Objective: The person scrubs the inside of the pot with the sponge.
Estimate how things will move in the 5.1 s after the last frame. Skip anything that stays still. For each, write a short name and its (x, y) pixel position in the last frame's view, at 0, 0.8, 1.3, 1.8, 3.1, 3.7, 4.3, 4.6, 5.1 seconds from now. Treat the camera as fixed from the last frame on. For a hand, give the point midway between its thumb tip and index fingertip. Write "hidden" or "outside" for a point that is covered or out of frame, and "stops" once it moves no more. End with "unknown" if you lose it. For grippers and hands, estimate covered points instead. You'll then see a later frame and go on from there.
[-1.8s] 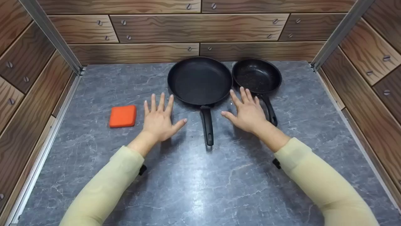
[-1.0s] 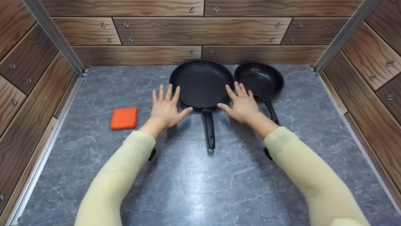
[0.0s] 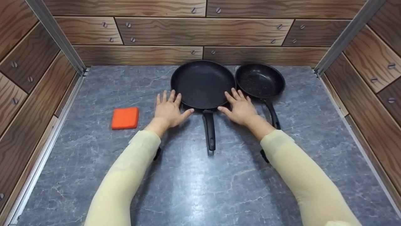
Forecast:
large black frying pan: (203, 85) (204, 92) (205, 96) (205, 100) (205, 110) stops

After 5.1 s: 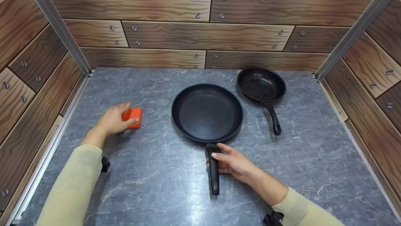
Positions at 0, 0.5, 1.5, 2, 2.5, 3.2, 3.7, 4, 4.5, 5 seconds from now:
orange sponge: (131, 118) (131, 118) (131, 120) (131, 121) (144, 111) (180, 110) (190, 123) (193, 127) (203, 133) (214, 135)
left hand: (142, 113) (144, 118) (141, 123) (141, 124) (154, 114) (187, 114) (197, 127) (200, 131) (209, 136) (220, 138)

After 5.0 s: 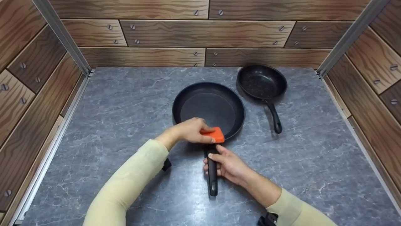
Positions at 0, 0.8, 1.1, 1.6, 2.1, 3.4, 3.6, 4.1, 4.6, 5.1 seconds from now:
orange sponge: (213, 135) (227, 131) (231, 128) (234, 122) (236, 116) (233, 110) (233, 109) (231, 105) (227, 100) (221, 96)
left hand: (220, 137) (234, 133) (238, 130) (241, 124) (242, 118) (239, 118) (238, 116) (236, 111) (232, 105) (227, 101)

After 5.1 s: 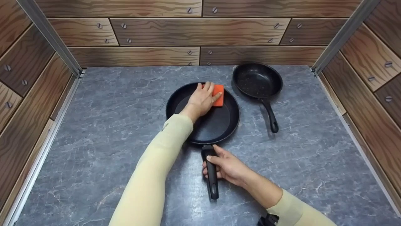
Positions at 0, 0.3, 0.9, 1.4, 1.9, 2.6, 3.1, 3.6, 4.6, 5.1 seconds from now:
orange sponge: (216, 95) (212, 93) (206, 90) (197, 89) (191, 89) (184, 92) (182, 94) (179, 96) (177, 105) (177, 111)
left hand: (222, 101) (219, 98) (213, 95) (205, 93) (198, 94) (190, 96) (187, 98) (185, 102) (180, 114) (180, 117)

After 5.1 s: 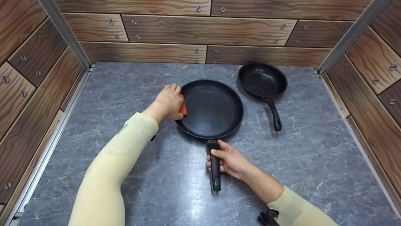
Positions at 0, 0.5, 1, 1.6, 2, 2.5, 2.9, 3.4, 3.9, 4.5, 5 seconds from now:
orange sponge: (182, 107) (183, 111) (183, 114) (184, 117) (184, 119) (187, 122) (191, 126) (196, 129) (203, 131) (215, 133) (222, 133)
left hand: (185, 113) (187, 117) (187, 120) (187, 123) (189, 124) (193, 126) (197, 130) (202, 132) (208, 134) (221, 135) (225, 134)

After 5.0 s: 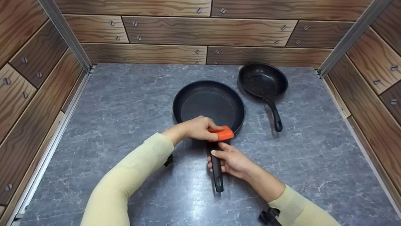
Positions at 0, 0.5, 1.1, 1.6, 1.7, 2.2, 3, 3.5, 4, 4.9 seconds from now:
orange sponge: (222, 134) (227, 131) (231, 125) (231, 119) (231, 118) (230, 114) (226, 108) (220, 103) (211, 99) (199, 99)
left hand: (226, 135) (232, 133) (236, 129) (236, 124) (236, 123) (236, 121) (231, 115) (225, 110) (217, 106) (206, 108)

